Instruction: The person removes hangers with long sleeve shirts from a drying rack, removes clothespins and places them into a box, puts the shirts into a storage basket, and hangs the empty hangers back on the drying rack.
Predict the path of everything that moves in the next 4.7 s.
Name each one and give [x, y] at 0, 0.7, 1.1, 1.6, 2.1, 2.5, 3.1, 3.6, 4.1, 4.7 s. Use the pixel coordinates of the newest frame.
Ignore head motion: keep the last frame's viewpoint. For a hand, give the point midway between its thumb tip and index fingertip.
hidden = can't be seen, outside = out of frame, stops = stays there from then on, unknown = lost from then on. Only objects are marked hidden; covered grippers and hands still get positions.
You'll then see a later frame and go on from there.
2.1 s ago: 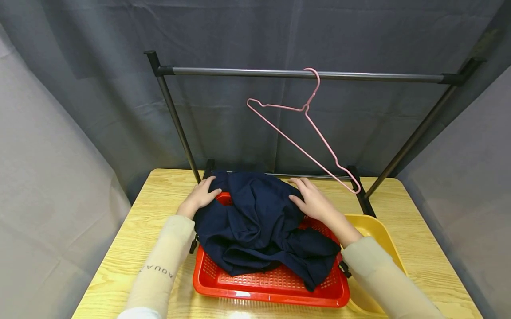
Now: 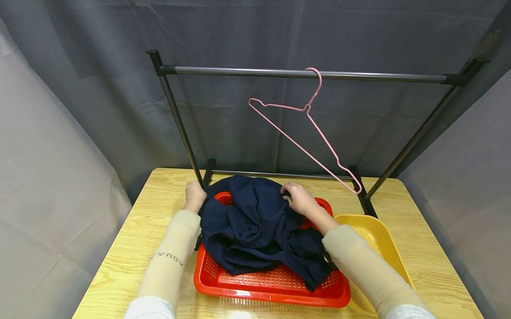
navy long sleeve shirt: [262, 229] [262, 228] [262, 226] [266, 225] [269, 233] [271, 240] [272, 245] stops
left hand: [211, 191] [216, 184] [228, 171] [238, 175] [255, 198] [267, 219] [272, 215] [271, 230] [270, 237] [272, 232]
right hand: [290, 194] [293, 194] [296, 193] [299, 197] [305, 211] [309, 222] [307, 221] [297, 227] [294, 231] [294, 232]

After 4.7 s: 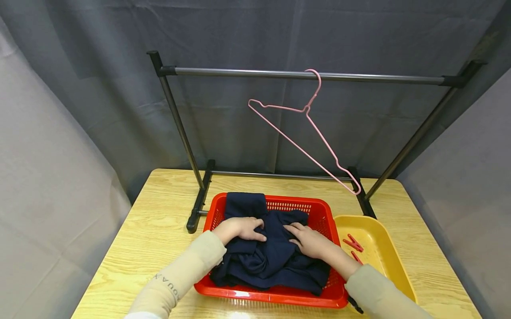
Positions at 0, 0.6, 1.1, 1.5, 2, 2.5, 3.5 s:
left hand: [271, 232] [258, 186] [250, 187] [248, 190] [250, 178] [262, 186] [258, 240]

